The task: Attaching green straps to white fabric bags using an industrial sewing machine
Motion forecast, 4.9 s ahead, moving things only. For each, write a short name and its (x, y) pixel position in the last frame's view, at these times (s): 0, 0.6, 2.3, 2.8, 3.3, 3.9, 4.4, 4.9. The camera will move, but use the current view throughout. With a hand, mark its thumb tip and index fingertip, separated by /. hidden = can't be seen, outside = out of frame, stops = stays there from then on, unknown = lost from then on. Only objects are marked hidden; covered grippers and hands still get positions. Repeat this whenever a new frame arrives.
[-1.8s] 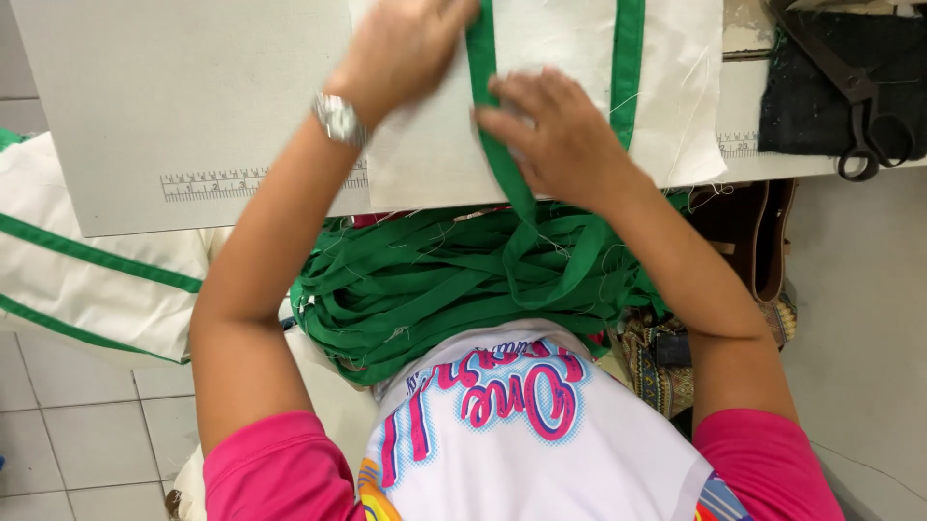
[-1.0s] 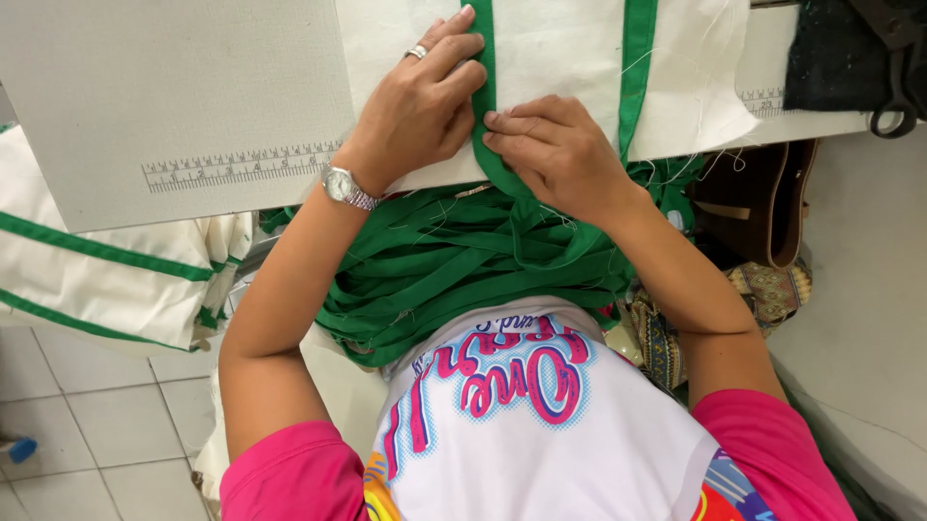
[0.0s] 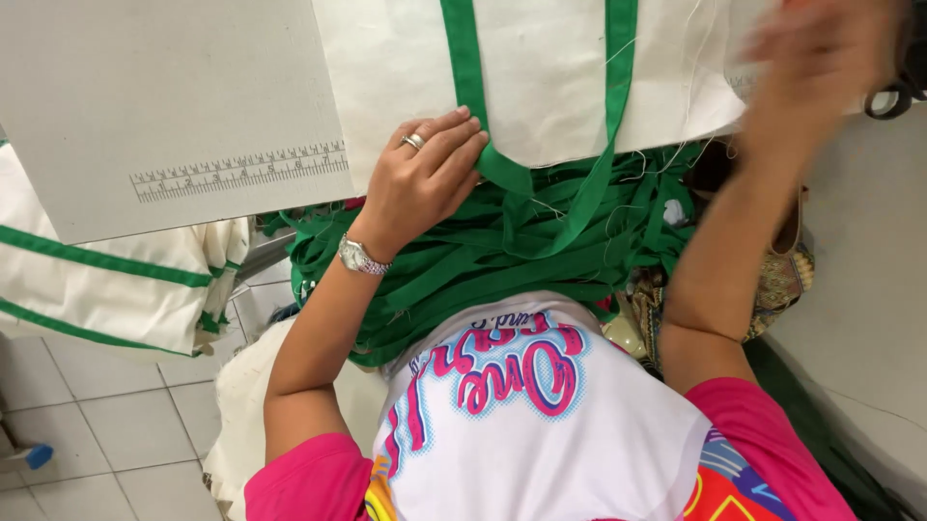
white fabric panel with green handle: (533, 80) (529, 67) outside outside outside outside outside outside
left hand: (484, 161)/(487, 138) (477, 157)/(481, 142) outside unknown
right hand: (803, 30)/(788, 13) (473, 109)/(468, 111) (494, 53)/(488, 54) outside (526, 116)/(516, 119) (550, 23)/(546, 29) (553, 20)/(547, 24) (562, 23)/(552, 24)

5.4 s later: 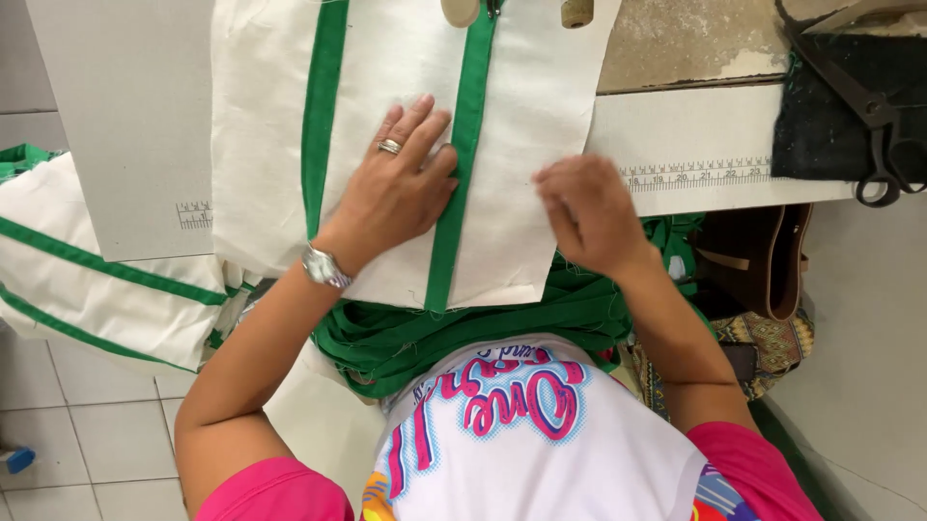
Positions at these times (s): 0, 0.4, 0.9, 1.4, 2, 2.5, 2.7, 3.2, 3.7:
white fabric panel with green handle: (406, 145) (407, 141) (410, 150) (401, 147) (404, 146) (412, 143) (416, 136) (413, 127) (421, 116)
left hand: (460, 172)/(456, 143) (471, 191)/(489, 144) (478, 195)/(489, 141) (466, 194)/(481, 142) (472, 196)/(484, 141) (488, 188)/(500, 149) (499, 192)/(505, 141) (506, 150)/(503, 95) (493, 182)/(502, 172)
right hand: (544, 191)/(543, 190) (559, 191)/(555, 187) (567, 181)/(563, 178) (568, 191)/(558, 189) (577, 182)/(567, 181) (563, 194)/(561, 192) (555, 196)/(553, 194) (536, 217)/(533, 211) (545, 196)/(540, 191)

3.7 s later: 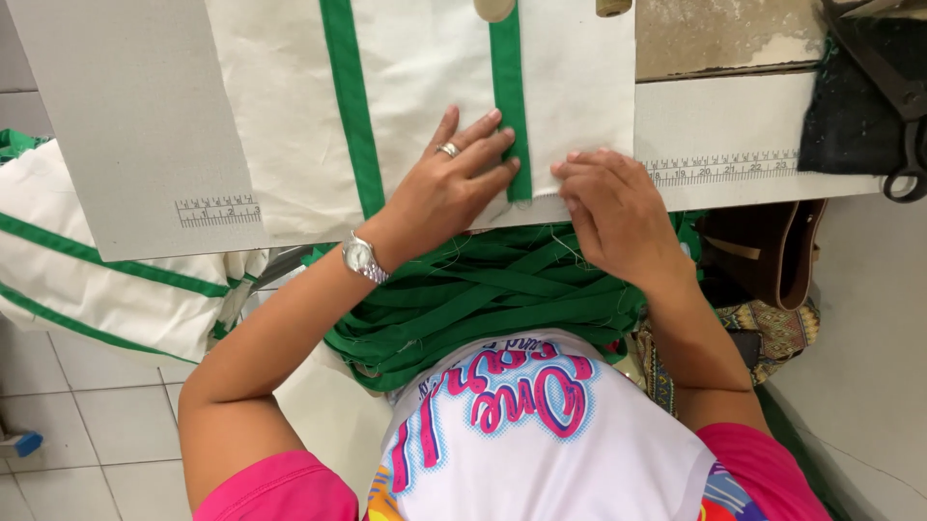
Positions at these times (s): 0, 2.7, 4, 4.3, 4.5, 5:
plain white fabric panel: hidden (298, 410) (584, 348) (454, 206) (466, 199) (439, 197)
left hand: (507, 179)/(517, 168) (262, 446)/(262, 438) (432, 325)/(441, 324) unknown
right hand: (564, 196)/(558, 190) (785, 179)/(788, 171) (718, 293)/(698, 253) (623, 200)/(653, 194) (631, 196)/(683, 156) (550, 153)/(568, 105)

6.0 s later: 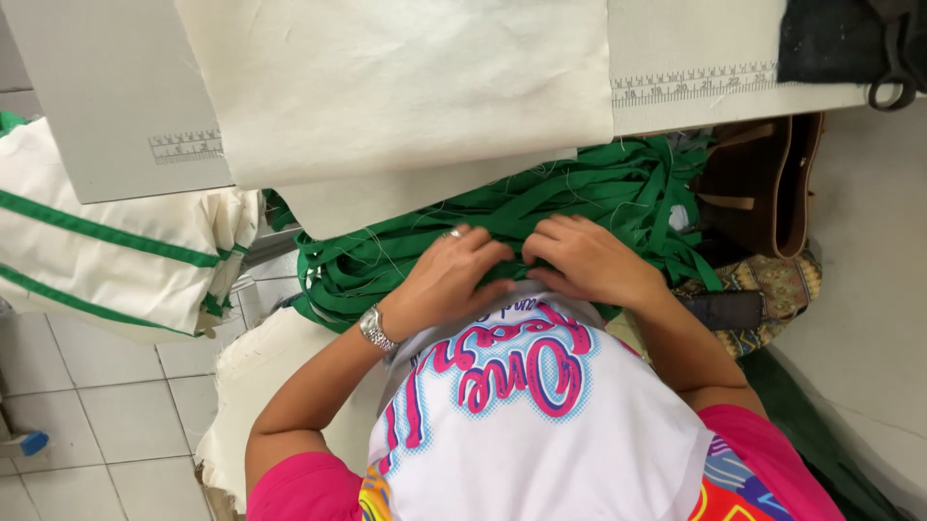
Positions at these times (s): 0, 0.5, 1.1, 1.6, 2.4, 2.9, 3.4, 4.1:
plain white fabric panel: (406, 98) (406, 98) (406, 98) (406, 98) (406, 98) (406, 98) (402, 53) (404, 56)
long green strap: hidden (588, 199) (478, 152) (459, 139) (457, 218) (497, 113) (486, 121) (485, 124)
left hand: (511, 287)/(508, 260) (378, 297)/(384, 295) (227, 188)/(226, 206) (167, 189)/(170, 186) (477, 252)/(448, 242) outside outside outside
right hand: (534, 274)/(535, 259) (898, 124)/(871, 168) (725, 110)/(712, 93) (728, 103)/(722, 101) (485, 261)/(468, 205) (489, 47)/(474, 50) (500, 92)/(476, 74) (502, 87)/(474, 67)

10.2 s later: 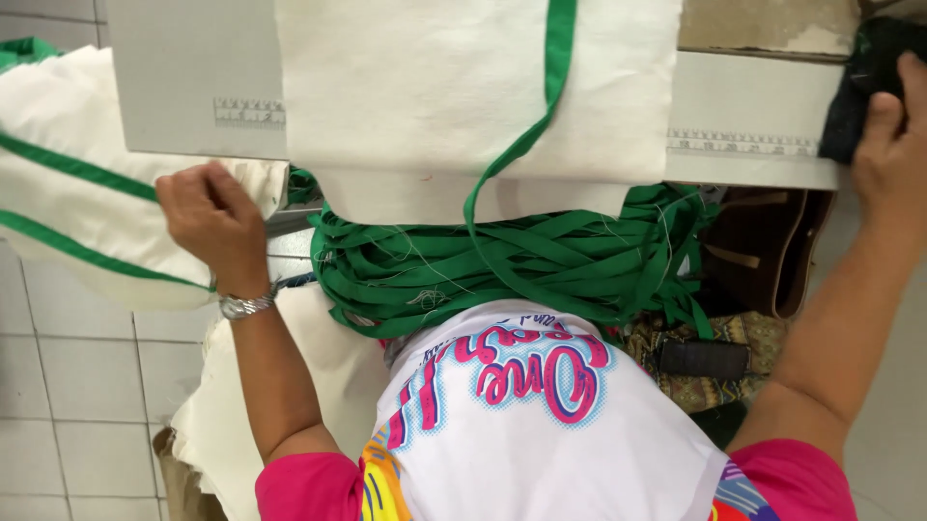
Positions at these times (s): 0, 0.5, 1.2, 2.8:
plain white fabric panel: (475, 98) (475, 98) (470, 125) (476, 58)
long green strap: (533, 133) (545, 199) (543, 203) (545, 147)
left hand: (212, 169)/(225, 184) (542, 264)/(529, 242) (554, 117)/(544, 90) unknown

